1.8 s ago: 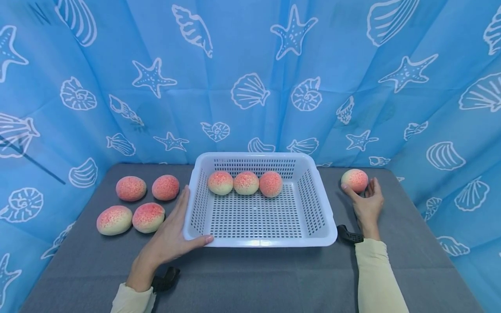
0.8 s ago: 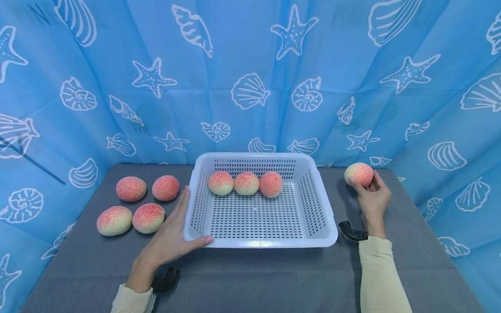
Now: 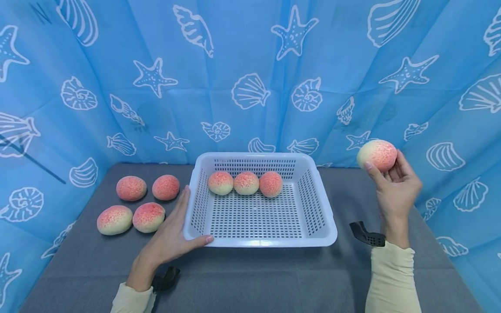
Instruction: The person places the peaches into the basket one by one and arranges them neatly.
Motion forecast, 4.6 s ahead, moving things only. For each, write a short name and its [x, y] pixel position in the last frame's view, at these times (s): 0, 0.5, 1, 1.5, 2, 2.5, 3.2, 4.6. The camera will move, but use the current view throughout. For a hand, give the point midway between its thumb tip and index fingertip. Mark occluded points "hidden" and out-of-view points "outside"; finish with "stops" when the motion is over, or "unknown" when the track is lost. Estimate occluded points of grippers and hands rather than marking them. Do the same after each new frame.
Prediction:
pink and yellow peach: [377, 156] [332, 157] [269, 180] [247, 198] [236, 207] [233, 208] [221, 216] [216, 223]
right hand: [383, 155] [341, 157] [278, 179] [254, 197] [239, 205] [234, 208] [222, 215] [224, 222]

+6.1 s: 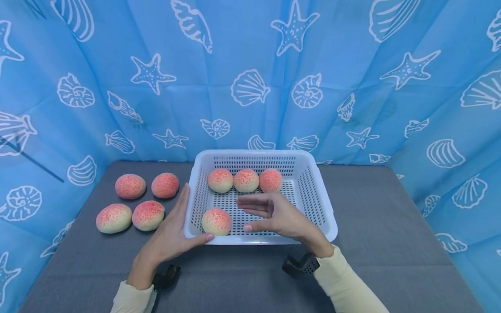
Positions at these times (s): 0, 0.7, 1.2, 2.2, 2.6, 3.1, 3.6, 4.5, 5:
right hand: [246, 214] [288, 192] [339, 178] [322, 209] stops

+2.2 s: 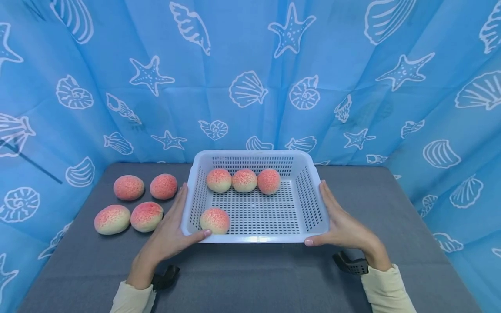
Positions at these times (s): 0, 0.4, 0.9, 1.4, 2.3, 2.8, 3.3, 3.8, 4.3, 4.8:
pink and yellow peach: [146, 217] [146, 217] [146, 217] [146, 217] [146, 217] [141, 209] [166, 204] [227, 213] [243, 218] [246, 219]

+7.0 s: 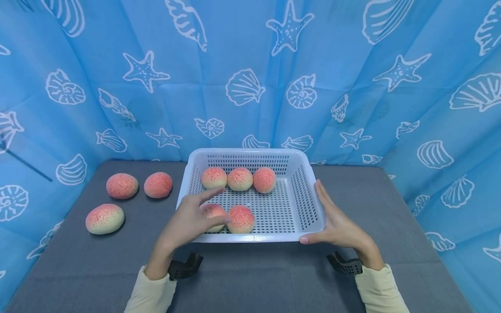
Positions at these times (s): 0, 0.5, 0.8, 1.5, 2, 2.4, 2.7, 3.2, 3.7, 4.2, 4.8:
pink and yellow peach: [105, 219] [105, 219] [105, 219] [105, 219] [104, 215] [95, 202] [103, 195] [154, 185] [224, 195] [269, 210] [273, 218]
left hand: [232, 202] [151, 181] [107, 186] [104, 213] [104, 211] [96, 199] [107, 194] [159, 185] [229, 195] [280, 207] [283, 218]

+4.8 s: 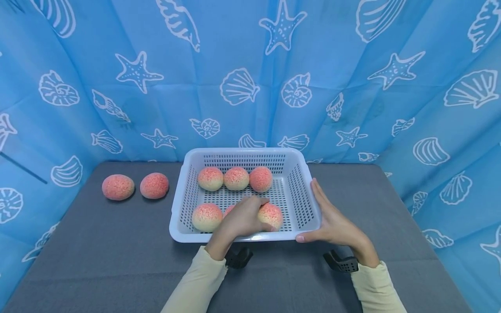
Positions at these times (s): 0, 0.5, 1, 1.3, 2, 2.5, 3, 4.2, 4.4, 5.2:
left hand: [279, 217] [278, 220] [278, 217] [277, 218] [278, 216] [277, 205] [268, 207] [134, 171] [144, 175] [156, 184]

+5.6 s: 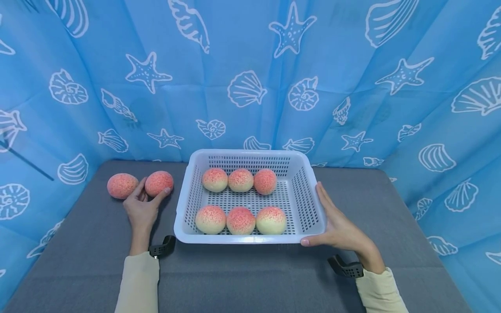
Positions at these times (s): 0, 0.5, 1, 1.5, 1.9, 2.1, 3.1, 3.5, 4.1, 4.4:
mostly pink peach: [159, 183] [136, 170] [157, 163] [219, 175] [224, 189] [224, 191] [226, 198] stops
left hand: [160, 182] [139, 169] [159, 162] [221, 173] [230, 184] [229, 187] [229, 192] [226, 188] [220, 178] [176, 168]

